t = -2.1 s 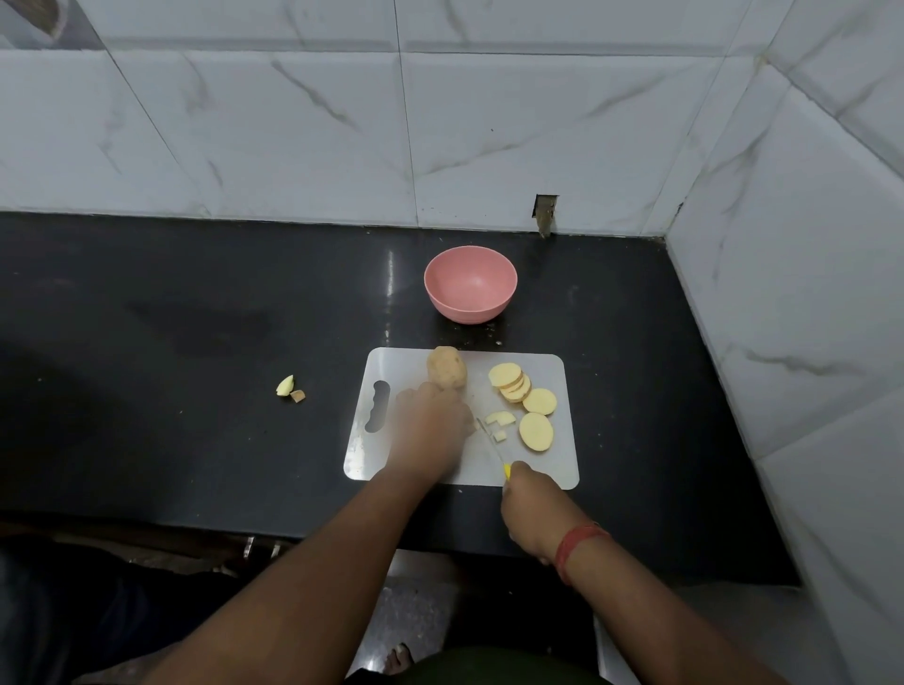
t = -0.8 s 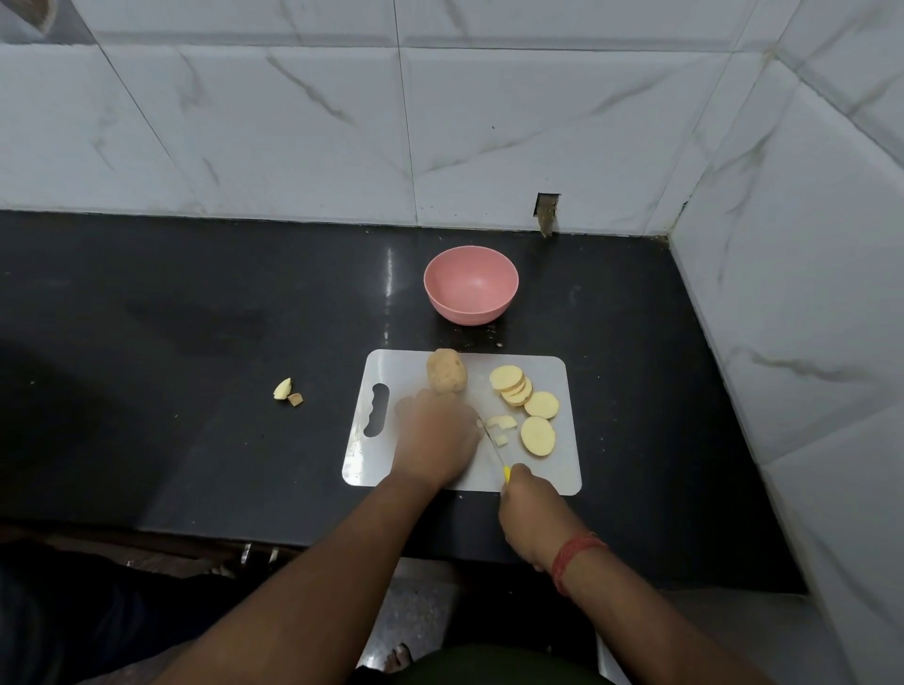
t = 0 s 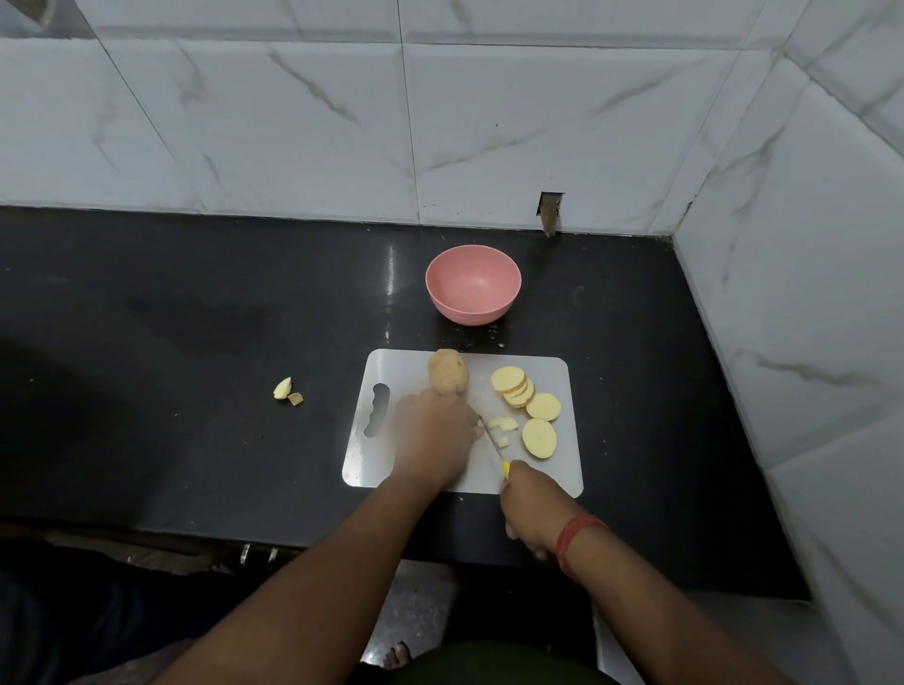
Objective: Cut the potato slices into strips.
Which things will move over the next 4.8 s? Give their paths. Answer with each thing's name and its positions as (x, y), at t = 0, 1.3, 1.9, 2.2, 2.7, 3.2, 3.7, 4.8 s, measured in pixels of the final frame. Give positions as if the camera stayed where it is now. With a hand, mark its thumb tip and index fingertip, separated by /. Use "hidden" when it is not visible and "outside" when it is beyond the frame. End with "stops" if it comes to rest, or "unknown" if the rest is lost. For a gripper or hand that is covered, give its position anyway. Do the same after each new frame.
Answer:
yellow-handled knife: (500, 453) (546, 435) (556, 434) (562, 419) (561, 429) (548, 454) (524, 454) (537, 505)
large oval potato slice: (538, 438) (538, 438) (538, 438) (546, 442) (525, 443) (506, 445) stops
left hand: (482, 421)/(476, 417) (452, 436)/(463, 422) (519, 444)/(521, 417) (537, 451)/(543, 416) (515, 445)/(520, 427) (511, 461)/(504, 416) (509, 457)/(503, 419) (504, 454)/(501, 412)
right hand: (514, 489)/(513, 493) (546, 472)/(544, 488) (555, 467)/(550, 481) (558, 452)/(550, 461) (558, 464)/(552, 477) (547, 486)/(546, 496) (537, 510)/(533, 491) (544, 607)/(556, 594)

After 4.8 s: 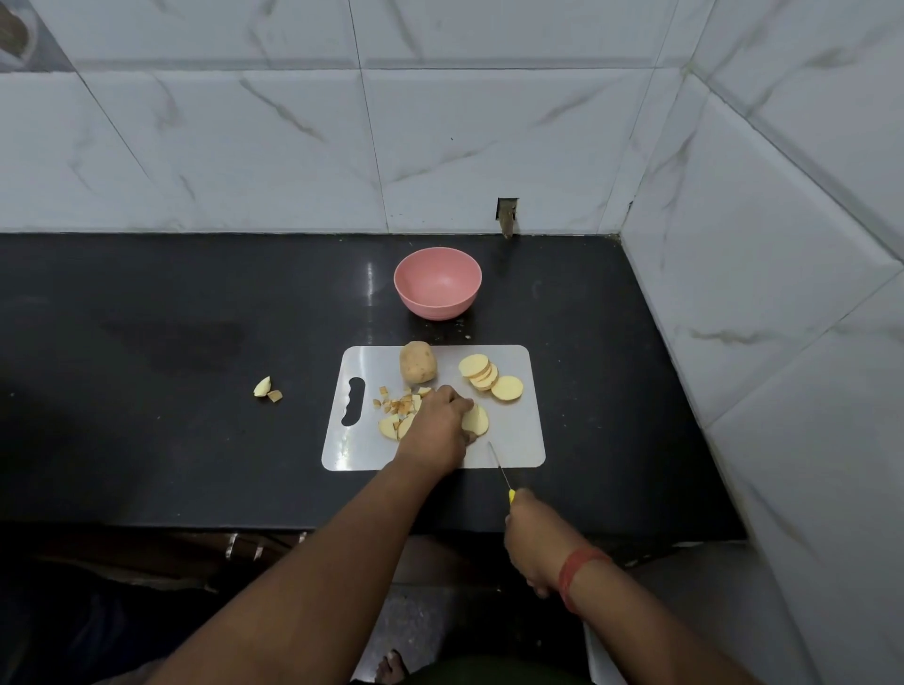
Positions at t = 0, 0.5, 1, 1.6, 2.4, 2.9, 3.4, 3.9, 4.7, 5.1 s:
yellow-handled knife: (504, 476) (478, 422) (481, 438) (488, 442) (475, 431) (483, 451) (523, 431) (520, 437) (501, 433) (494, 433)
left hand: (473, 433)/(469, 396) (470, 438)/(464, 408) (471, 433)/(464, 404) (469, 435)/(462, 407) (470, 436)/(460, 412) (467, 430)/(459, 413) (457, 430)/(482, 394) (466, 422)/(471, 395) stops
right hand: (514, 566)/(526, 555) (487, 459)/(488, 446) (472, 509)/(493, 529) (499, 478)/(497, 475) (492, 483)/(487, 463) (495, 540)/(510, 539) (527, 461)/(524, 472) (525, 468)/(524, 473) (511, 465)/(512, 465) (505, 467)/(504, 466)

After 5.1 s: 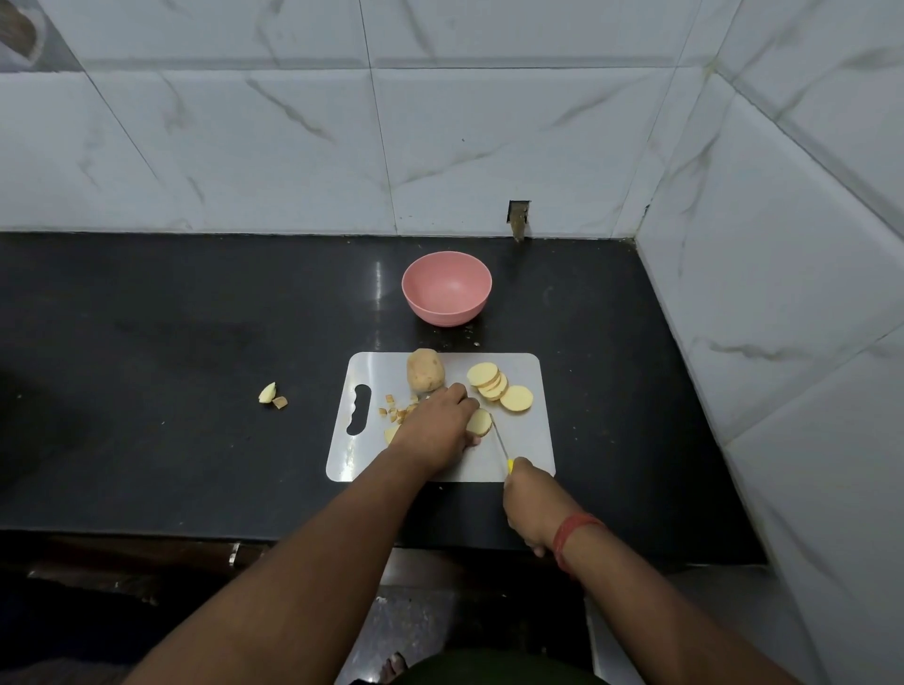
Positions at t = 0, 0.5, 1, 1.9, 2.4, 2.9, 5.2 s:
yellow-handled knife: (503, 446) (503, 438) (489, 428) (484, 426) (484, 438) (491, 446) (496, 473)
left hand: (479, 432)/(478, 400) (482, 432)/(476, 397) (480, 431)/(471, 405) (475, 433)/(466, 408) (473, 430)/(463, 414) (470, 434)/(460, 398) (456, 423)/(453, 416)
right hand: (513, 482)/(512, 481) (516, 481)/(515, 475) (504, 481)/(494, 477) (502, 482)/(494, 475) (494, 485)/(488, 488) (510, 483)/(504, 479) (517, 512)/(515, 509)

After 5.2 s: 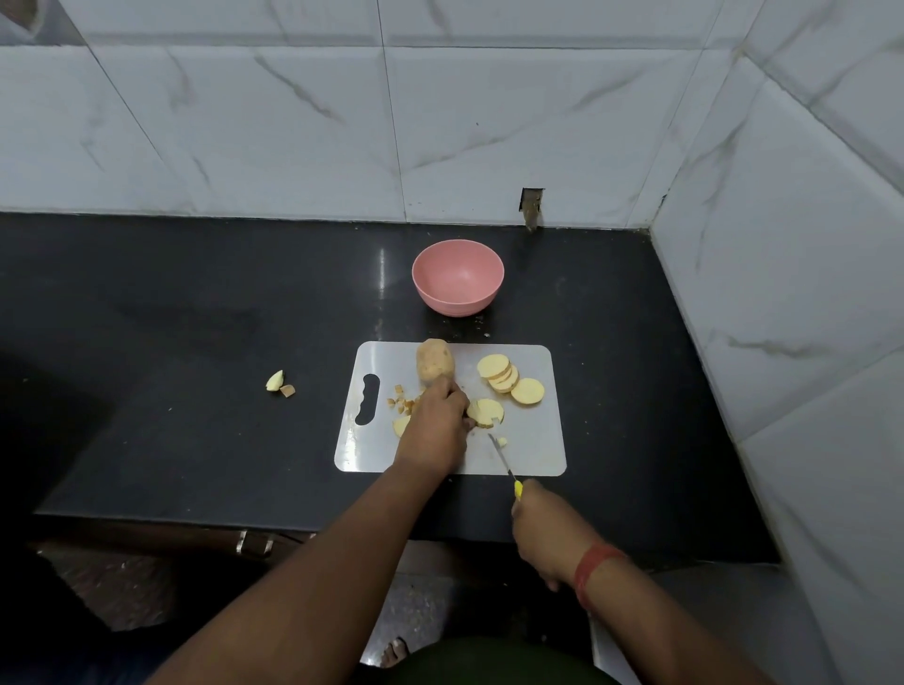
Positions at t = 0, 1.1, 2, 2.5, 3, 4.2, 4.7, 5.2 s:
yellow-handled knife: (507, 466) (532, 394) (560, 385) (558, 391) (538, 426) (531, 427) (523, 427) (534, 449)
large oval potato slice: (484, 412) hidden (455, 404) hidden hidden hidden hidden hidden
round potato slice: (527, 391) (527, 391) (540, 398) (517, 407) (515, 417) stops
left hand: (466, 415)/(463, 408) (499, 414)/(503, 401) (530, 397)/(532, 386) (515, 411)/(506, 397) (522, 425)/(505, 403) (512, 424)/(501, 410) stops
right hand: (529, 506)/(526, 503) (537, 425)/(533, 435) (559, 414)/(555, 425) (557, 421)/(555, 436) (547, 460)/(545, 462) (542, 470)/(537, 465) (531, 471)/(525, 480) (552, 486)/(550, 483)

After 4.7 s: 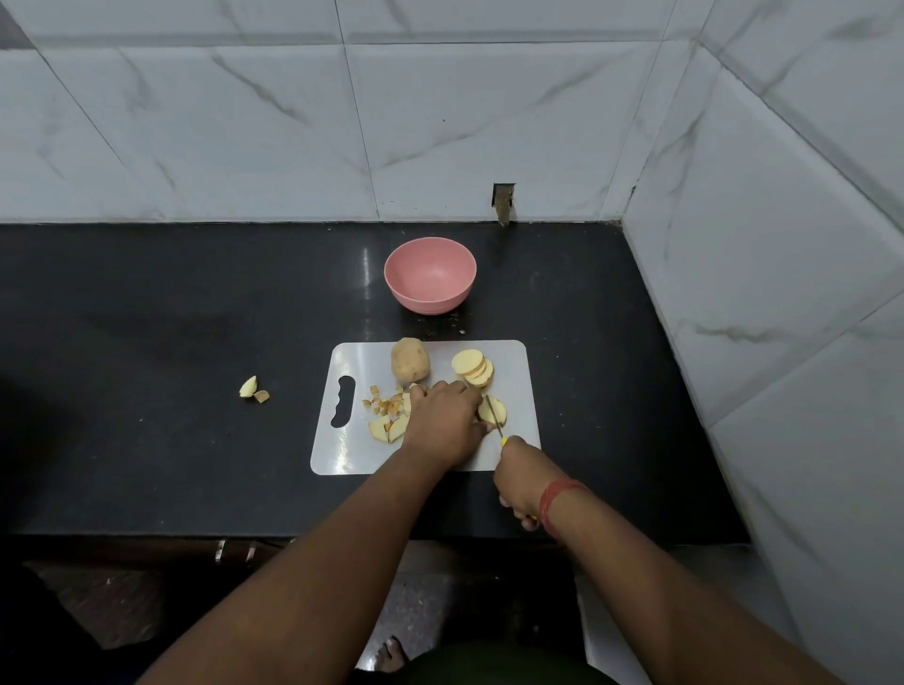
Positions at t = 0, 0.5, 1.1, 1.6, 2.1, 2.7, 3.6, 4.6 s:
yellow-handled knife: (497, 422) (509, 444) (494, 424) (493, 422) (500, 441) (523, 428) stops
left hand: (491, 417)/(475, 408) (487, 417)/(477, 406) (486, 416)/(471, 412) (488, 417)/(475, 408) (487, 416)/(475, 410) (480, 418)/(512, 380) (491, 412)/(485, 394) (493, 409)/(487, 378)
right hand: (506, 466)/(500, 474) (527, 479)/(525, 476) (503, 464)/(505, 457) (500, 463)/(495, 464) (509, 519)/(518, 528) (530, 467)/(525, 473) stops

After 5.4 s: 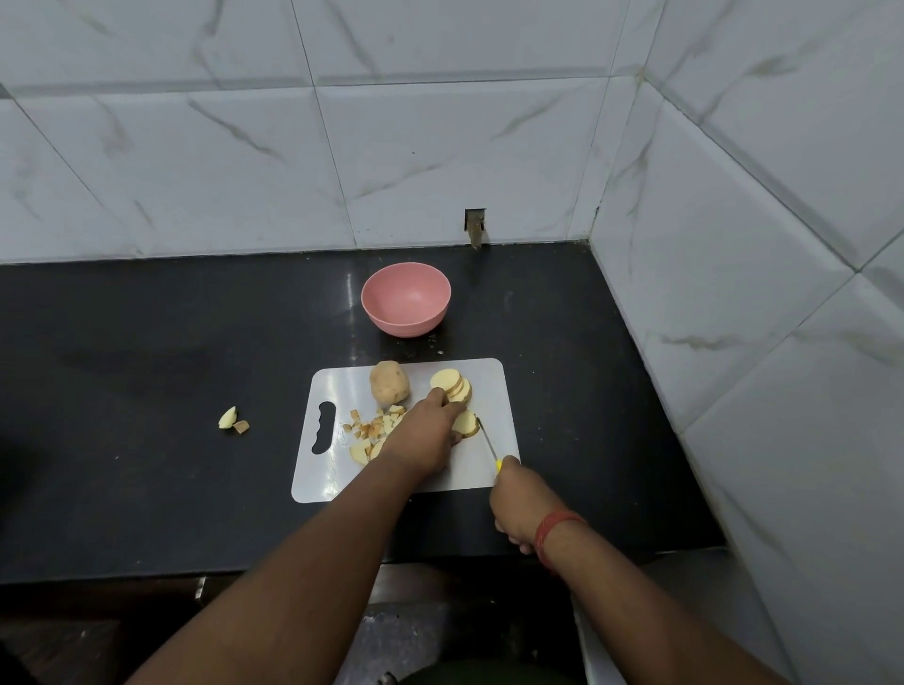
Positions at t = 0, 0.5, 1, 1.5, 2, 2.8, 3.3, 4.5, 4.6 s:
yellow-handled knife: (492, 445) (491, 438) (495, 437) (495, 448) (489, 435) (491, 435) (481, 431) (477, 434) (473, 431)
left hand: (455, 429)/(462, 394) (439, 432)/(462, 397) (442, 427)/(461, 399) (441, 427)/(456, 408) (434, 425)/(456, 406) (471, 429)/(467, 400) (470, 426)/(465, 412) (461, 430)/(457, 419) (461, 429)/(455, 422)
right hand: (507, 498)/(500, 485) (508, 477)/(501, 483) (507, 472)/(505, 468) (506, 489)/(504, 483) (503, 466)/(501, 463) (505, 471)/(498, 483) (493, 477)/(485, 482) (488, 471)/(487, 468) (485, 466)/(479, 470)

